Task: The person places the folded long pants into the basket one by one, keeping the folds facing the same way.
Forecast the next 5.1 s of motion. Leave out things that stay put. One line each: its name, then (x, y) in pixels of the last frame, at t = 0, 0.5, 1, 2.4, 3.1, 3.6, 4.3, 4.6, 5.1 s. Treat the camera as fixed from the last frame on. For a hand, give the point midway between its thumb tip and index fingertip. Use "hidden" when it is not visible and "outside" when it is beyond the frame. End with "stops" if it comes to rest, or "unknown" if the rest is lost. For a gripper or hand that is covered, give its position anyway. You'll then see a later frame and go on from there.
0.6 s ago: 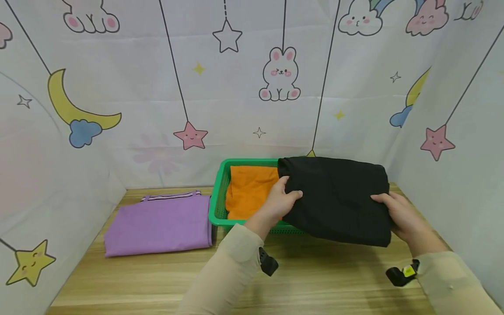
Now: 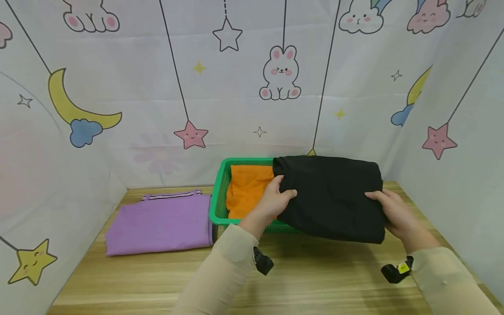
folded black pants: (330, 198) (325, 196) (320, 196) (307, 194) (300, 194) (296, 194) (291, 193) (289, 192) (286, 190)
left hand: (285, 181) (280, 181) (277, 180) (264, 179) (257, 179) (252, 179) (249, 180) (247, 180) (244, 178)
right hand: (357, 190) (351, 189) (347, 187) (334, 188) (326, 185) (322, 184) (316, 184) (314, 183) (311, 180)

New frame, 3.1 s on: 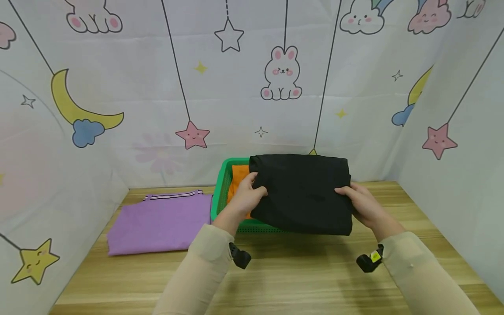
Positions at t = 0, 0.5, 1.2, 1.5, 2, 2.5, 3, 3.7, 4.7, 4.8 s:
folded black pants: (302, 193) (297, 194) (292, 193) (290, 192) (287, 190) (284, 187) (281, 186) (277, 183) stops
left hand: (258, 179) (254, 179) (250, 180) (248, 179) (245, 178) (244, 177) (243, 176) (241, 175) (237, 181) (237, 182)
right hand: (327, 184) (323, 184) (317, 184) (315, 183) (312, 180) (309, 176) (304, 175) (300, 173) (301, 179) (301, 180)

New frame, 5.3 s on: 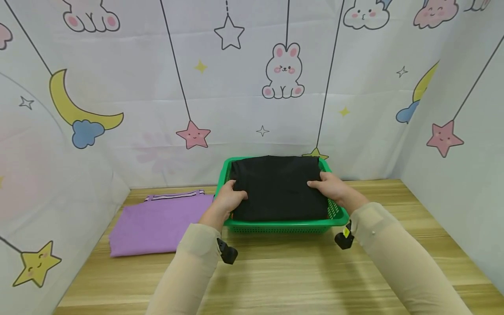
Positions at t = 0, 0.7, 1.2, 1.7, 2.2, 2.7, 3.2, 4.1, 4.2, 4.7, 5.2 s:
right hand: (309, 177) (310, 177) (304, 178) (304, 181) (302, 187) (301, 190) stops

